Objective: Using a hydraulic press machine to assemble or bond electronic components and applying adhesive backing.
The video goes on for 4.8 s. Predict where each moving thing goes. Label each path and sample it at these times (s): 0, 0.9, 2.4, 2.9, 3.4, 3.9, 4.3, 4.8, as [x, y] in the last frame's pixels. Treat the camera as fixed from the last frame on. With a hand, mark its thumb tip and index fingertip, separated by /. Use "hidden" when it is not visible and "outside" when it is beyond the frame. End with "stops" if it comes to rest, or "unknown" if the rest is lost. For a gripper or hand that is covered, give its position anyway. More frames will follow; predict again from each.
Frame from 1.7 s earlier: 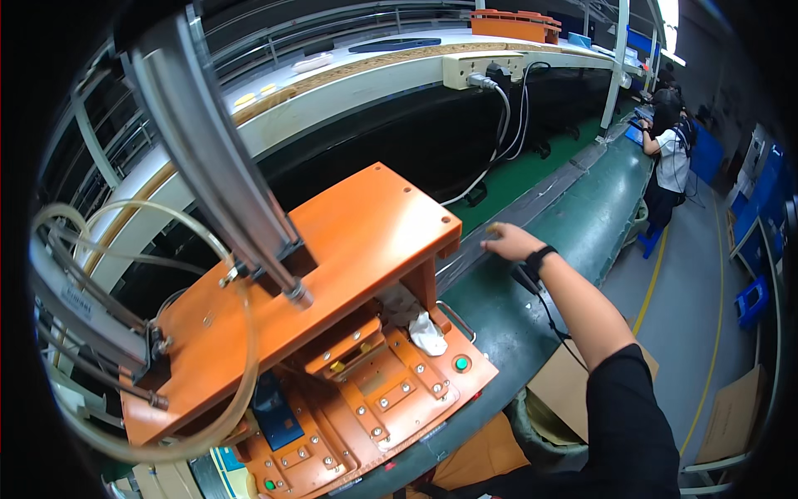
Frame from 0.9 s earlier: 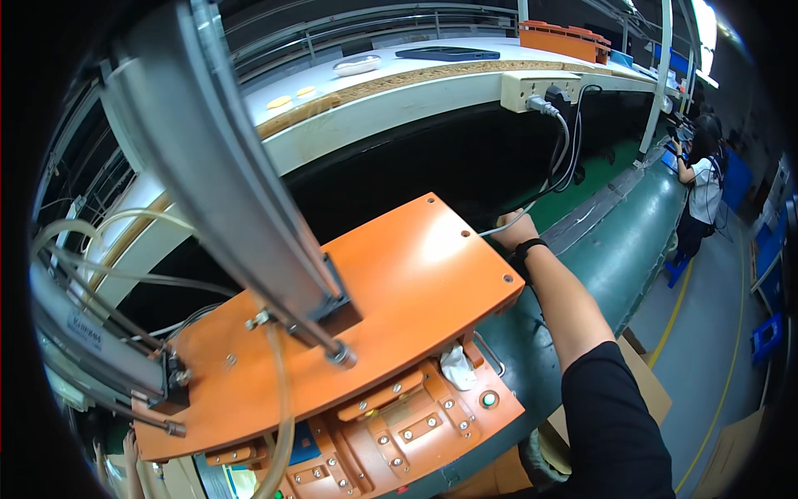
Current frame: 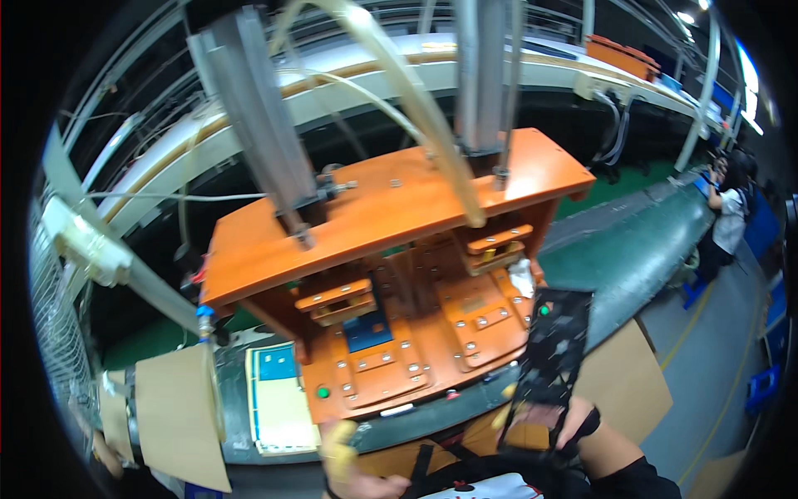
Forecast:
black plastic phone frame: [551, 362] [371, 349] stops
blue adhesive film: [277, 363] [277, 363] [277, 363] [287, 406] [294, 461] [402, 459] [419, 460] [405, 455]
yellow backing sheet: [282, 402] [282, 402] [282, 402] [294, 435] [320, 473] [433, 460] [579, 424] hidden
left hand: [407, 473]/[356, 426] [365, 393]/[363, 342] [331, 448]/[304, 420] [315, 475]/[313, 461] [352, 486]/[322, 473] [381, 468]/[376, 462] [364, 451]/[363, 435] [358, 458]/[352, 447]
right hand: [560, 447]/[506, 405] [469, 454]/[435, 430] [456, 450]/[426, 428] [391, 464]/[374, 449] [351, 470]/[340, 462] [461, 465]/[450, 459] [582, 442]/[576, 440] [574, 408]/[556, 420]

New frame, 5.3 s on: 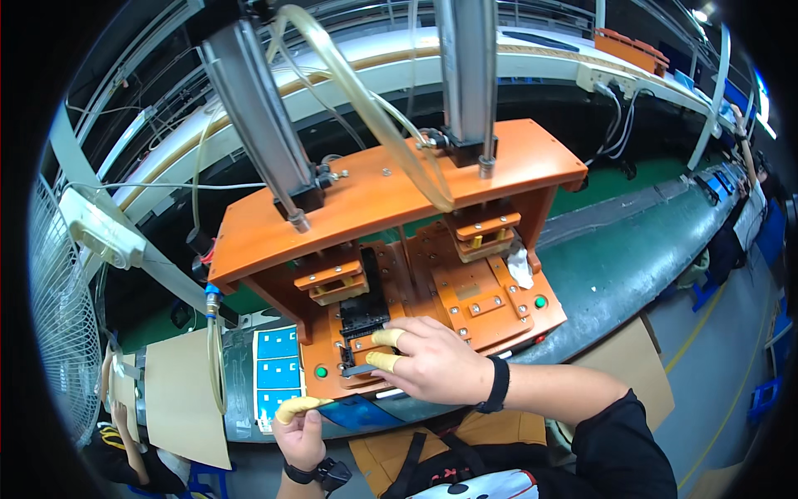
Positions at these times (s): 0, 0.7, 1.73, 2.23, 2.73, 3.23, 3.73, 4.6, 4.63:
black plastic phone frame: [364, 319] [619, 254] hidden hidden hidden hidden hidden hidden hidden
black plastic phone frame: hidden hidden hidden hidden [610, 324] [429, 356] [367, 331] [372, 337] [372, 337]
blue adhesive film: [360, 414] [368, 335] [368, 308] [368, 308] [368, 308] [368, 308] hidden hidden hidden
left hand: [311, 411]/[309, 402] [338, 298]/[336, 287] [397, 269]/[400, 256] [332, 332]/[328, 316] [395, 445]/[386, 404] [425, 446]/[419, 401] [358, 375]/[356, 326] [327, 409]/[296, 374] [320, 410]/[291, 380]
right hand: [383, 375]/[374, 355] [659, 275]/[653, 265] [548, 200]/[557, 188] [570, 193]/[574, 198] [605, 403]/[571, 353] [480, 418]/[411, 406] [461, 412]/[441, 400] [426, 433]/[408, 415] [420, 438]/[401, 420]

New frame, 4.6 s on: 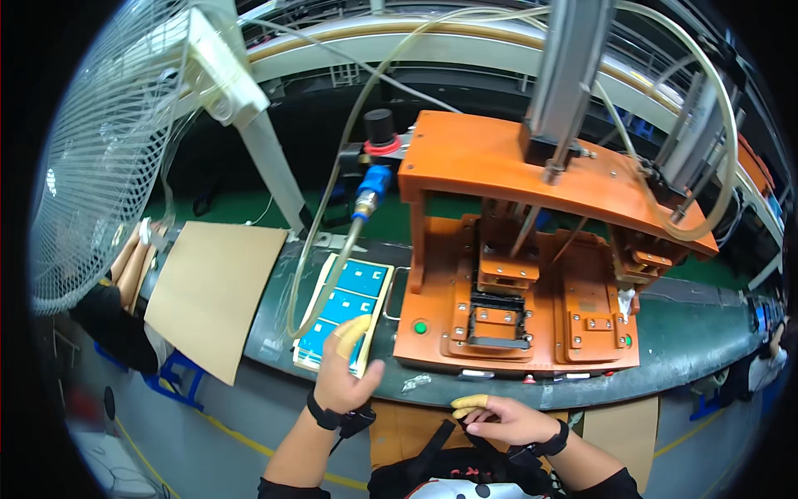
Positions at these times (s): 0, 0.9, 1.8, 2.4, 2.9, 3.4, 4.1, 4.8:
black plastic phone frame: [497, 318] [497, 318] [497, 318] [553, 329] [666, 311] hidden hidden hidden
blue adhesive film: [318, 339] [336, 349] [263, 376] [484, 345] [491, 299] [509, 286] stops
left hand: [383, 369]/[367, 326] [356, 375]/[349, 366] [230, 380]/[234, 372] [428, 308]/[434, 291] [441, 256]/[444, 241] [450, 237]/[450, 218] [462, 254]/[457, 230] [415, 340]/[413, 297]
right hand: [469, 429]/[454, 405] [372, 409]/[365, 371] [436, 431]/[431, 402] [610, 358]/[618, 343] [688, 350]/[687, 341] [628, 268]/[619, 267] [627, 258]/[644, 249] [660, 278]/[655, 282]

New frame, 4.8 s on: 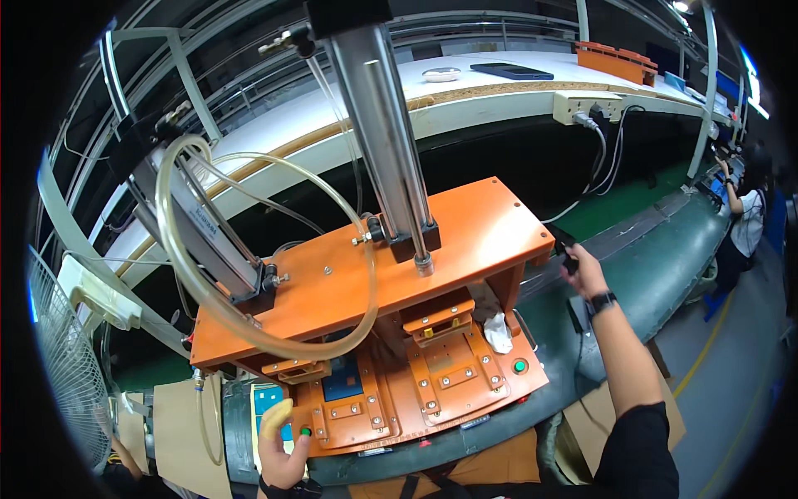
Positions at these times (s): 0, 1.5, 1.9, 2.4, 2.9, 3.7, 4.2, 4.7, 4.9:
black plastic phone frame: [564, 248] [333, 407] [333, 406] [328, 412] [328, 412] [328, 412] [328, 412] [388, 431] [575, 344]
blue adhesive film: [266, 428] [266, 428] [266, 428] [266, 428] [274, 428] [231, 420] [299, 495] [335, 432] [351, 409]
left hand: [308, 439]/[290, 408] [341, 442]/[326, 395] [336, 438]/[333, 395] [319, 455]/[300, 425] [299, 441]/[287, 428] [206, 422]/[211, 422] [269, 490]/[262, 475] [310, 414]/[307, 390] [321, 375]/[315, 353]
right hand: [568, 252]/[567, 257] [436, 485]/[399, 471] [445, 483]/[417, 469] [429, 486]/[405, 470] outside/[356, 485] [332, 498]/[314, 471] [358, 450]/[345, 429] [470, 415]/[457, 408] [640, 336]/[632, 322]

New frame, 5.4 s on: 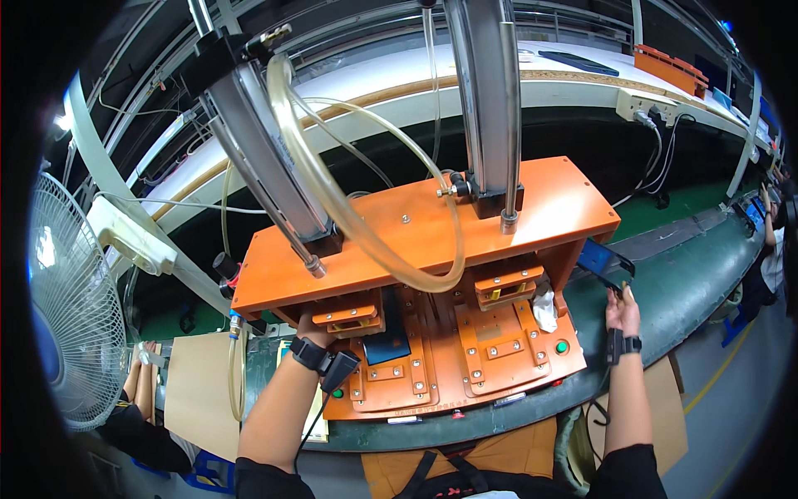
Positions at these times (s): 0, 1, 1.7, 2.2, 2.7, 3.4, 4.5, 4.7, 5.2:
left hand: [347, 303]/[344, 287] [373, 336]/[371, 312] [327, 399]/[331, 378] [327, 398]/[324, 380] [334, 397]/[325, 375] [327, 402]/[328, 379] stops
right hand: [628, 286]/[622, 282] [599, 312]/[596, 302] [551, 252]/[553, 241] [563, 240]/[569, 234] [587, 352]/[586, 327] [588, 350]/[581, 323] stops

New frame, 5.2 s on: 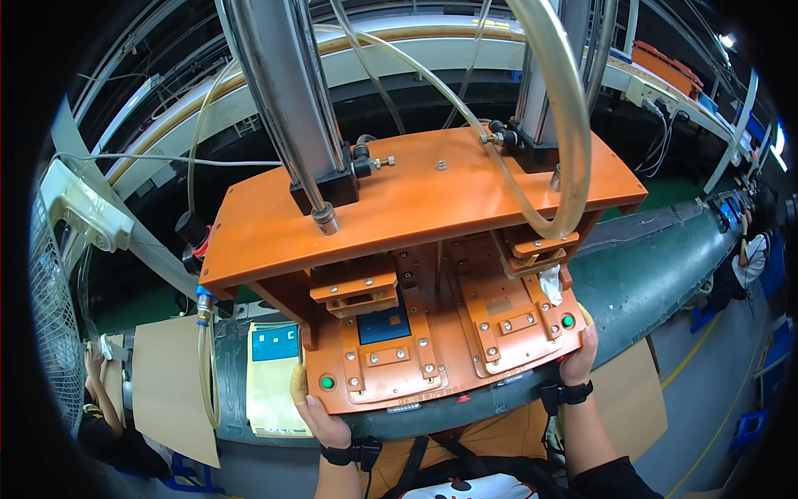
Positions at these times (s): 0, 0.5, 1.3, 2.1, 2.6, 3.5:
black plastic phone frame: hidden hidden hidden [598, 211] [651, 300] [462, 394]
left hand: [309, 396]/[302, 367] [300, 395]/[297, 368] [294, 404]/[295, 370] [293, 402]/[299, 370] [298, 394]/[303, 360] [449, 479]/[465, 443]
right hand: [589, 329]/[574, 304] [576, 328]/[571, 307] [568, 228]/[577, 210] [612, 221]/[612, 214] [639, 358]/[637, 339] [490, 448]/[463, 421]

